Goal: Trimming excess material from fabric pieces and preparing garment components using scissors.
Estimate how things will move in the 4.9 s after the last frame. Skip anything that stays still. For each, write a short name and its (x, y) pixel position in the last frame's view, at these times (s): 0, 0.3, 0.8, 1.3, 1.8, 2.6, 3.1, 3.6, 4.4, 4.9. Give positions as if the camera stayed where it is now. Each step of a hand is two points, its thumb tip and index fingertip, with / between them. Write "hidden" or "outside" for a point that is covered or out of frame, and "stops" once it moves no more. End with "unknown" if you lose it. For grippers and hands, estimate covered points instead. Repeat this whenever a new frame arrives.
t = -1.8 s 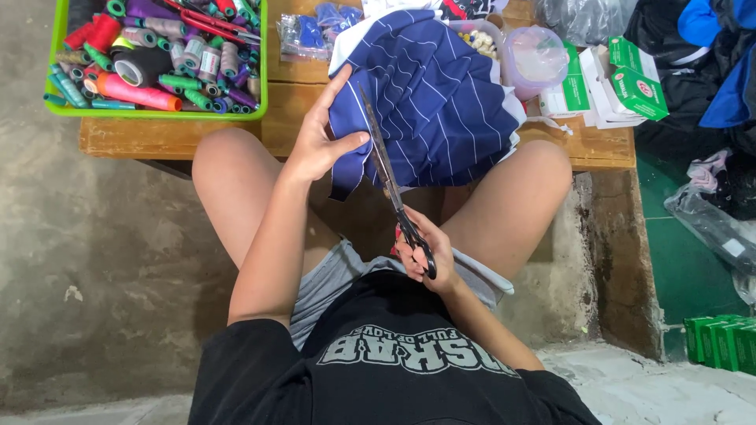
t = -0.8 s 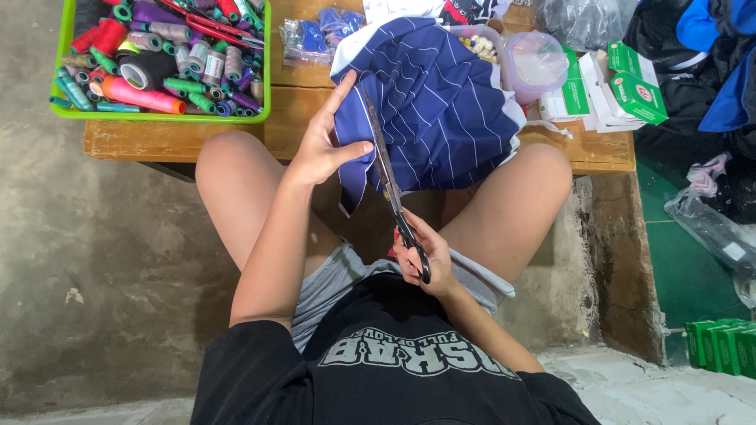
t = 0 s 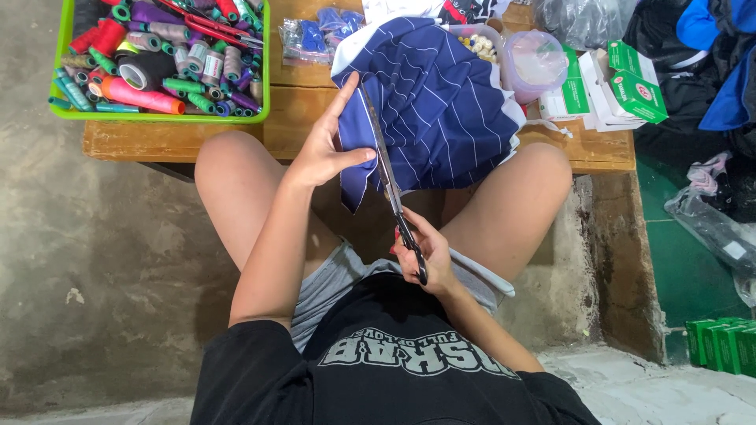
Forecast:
left hand: (376, 150)/(357, 76) (376, 151)/(355, 74) (353, 111)/(359, 80) (356, 131)/(354, 80) (370, 146)/(358, 79) (375, 154)/(356, 76) (375, 157)/(358, 77) (374, 158)/(358, 78) (365, 138)/(356, 77) (374, 151)/(359, 78)
right hand: (396, 249)/(399, 208) (397, 247)/(398, 209) (412, 253)/(403, 211) (418, 254)/(400, 212) (409, 232)/(395, 207) (396, 248)/(396, 209) (401, 250)/(398, 209) (397, 247)/(396, 207) (404, 241)/(393, 220) (406, 238)/(399, 207)

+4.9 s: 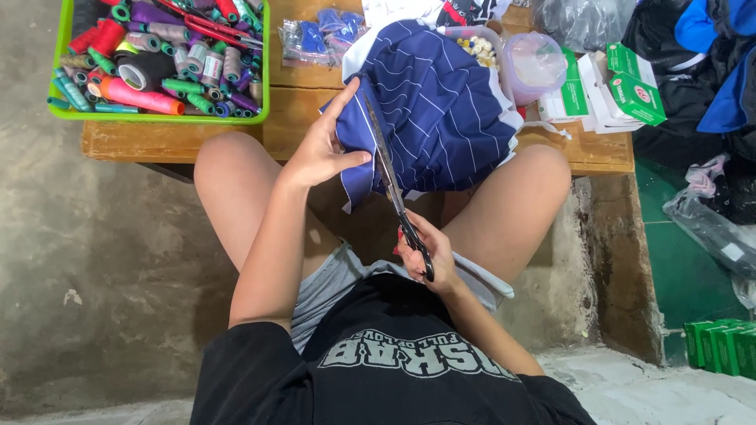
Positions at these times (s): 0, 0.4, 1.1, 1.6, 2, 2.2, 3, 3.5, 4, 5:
left hand: (373, 153)/(359, 81) (371, 158)/(356, 76) (368, 162)/(356, 77) (370, 164)/(358, 75) (367, 166)/(358, 79) (362, 166)/(354, 81) (361, 137)/(356, 85) (368, 152)/(358, 86) (374, 154)/(353, 78) (375, 155)/(351, 78)
right hand: (405, 240)/(399, 208) (406, 250)/(402, 211) (409, 244)/(405, 212) (412, 245)/(408, 210) (412, 247)/(408, 210) (410, 246)/(406, 210) (413, 257)/(405, 220) (414, 251)/(401, 214) (403, 245)/(398, 210) (401, 249)/(397, 210)

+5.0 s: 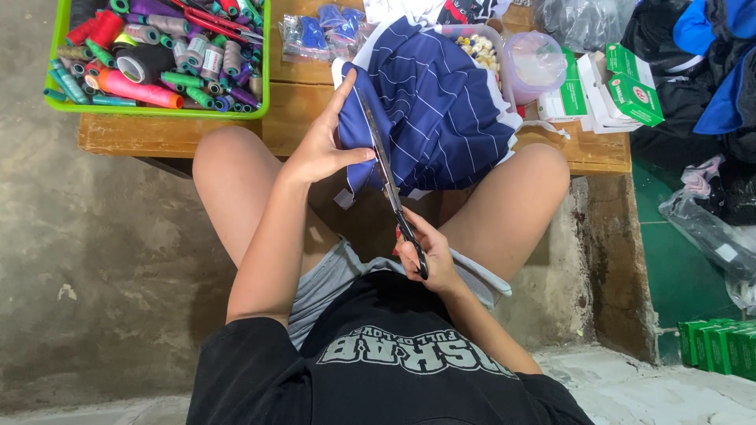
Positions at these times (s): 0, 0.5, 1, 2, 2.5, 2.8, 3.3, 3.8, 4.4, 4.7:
left hand: (376, 151)/(353, 73) (376, 152)/(355, 73) (361, 126)/(359, 76) (375, 126)/(353, 71) (350, 101)/(336, 71) (384, 114)/(385, 122) (362, 117)/(304, 63) (358, 101)/(352, 78) (348, 112)/(358, 82) (351, 103)/(350, 75)

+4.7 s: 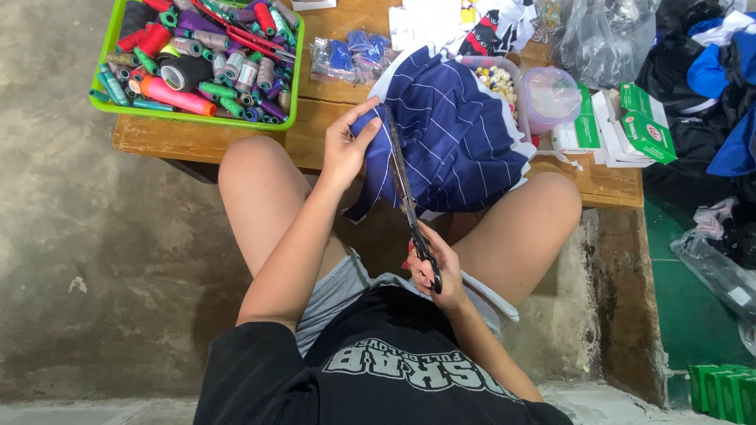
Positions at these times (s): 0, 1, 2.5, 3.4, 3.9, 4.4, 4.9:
left hand: (376, 123)/(377, 98) (396, 162)/(388, 99) (398, 170)/(385, 93) (401, 169)/(393, 97) (401, 163)/(390, 98) (397, 166)/(390, 99) (397, 179)/(393, 102)

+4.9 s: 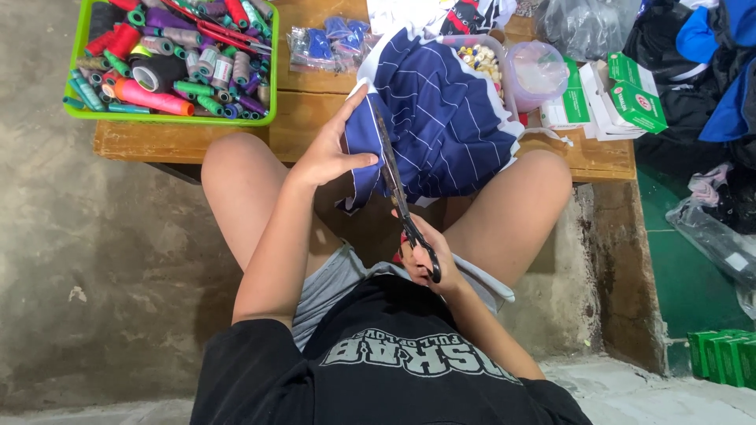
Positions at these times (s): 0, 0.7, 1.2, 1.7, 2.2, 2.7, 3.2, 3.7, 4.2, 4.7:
left hand: (379, 166)/(368, 86) (379, 168)/(367, 88) (378, 167)/(364, 85) (376, 167)/(364, 84) (379, 177)/(368, 93) (375, 173)/(363, 90) (378, 173)/(367, 89) (372, 130)/(371, 90) (369, 128)/(369, 89) (375, 140)/(366, 86)
right hand: (416, 248)/(393, 212) (410, 243)/(392, 207) (403, 244)/(394, 209) (409, 246)/(397, 209) (408, 244)/(397, 211) (407, 244)/(397, 209) (403, 244)/(397, 210) (410, 245)/(397, 210) (407, 249)/(397, 208) (401, 247)/(394, 209)

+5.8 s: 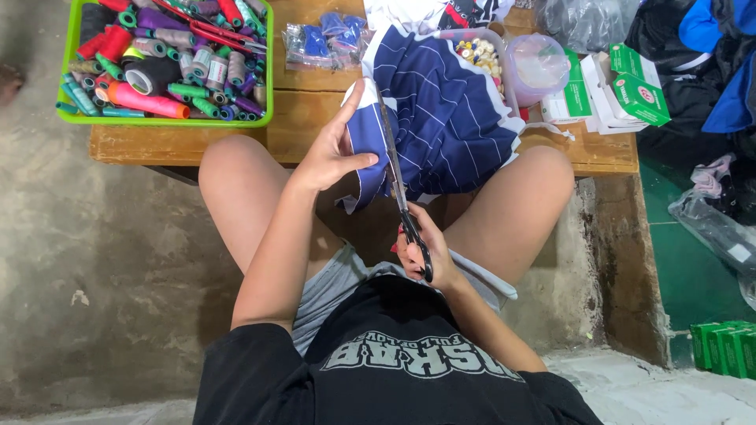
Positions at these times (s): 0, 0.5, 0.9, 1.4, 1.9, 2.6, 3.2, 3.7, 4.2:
left hand: (378, 161)/(360, 84) (378, 165)/(362, 86) (378, 161)/(363, 85) (380, 164)/(365, 85) (381, 144)/(369, 86) (377, 143)/(364, 88) (376, 138)/(366, 87) (385, 151)/(373, 89) (367, 123)/(362, 86)
right hand: (408, 249)/(396, 205) (406, 246)/(401, 207) (404, 251)/(395, 206) (402, 243)/(396, 204) (398, 241)/(399, 202) (397, 235)/(395, 200) (396, 228)/(395, 191) (399, 222)/(398, 190) (408, 204)/(392, 199)

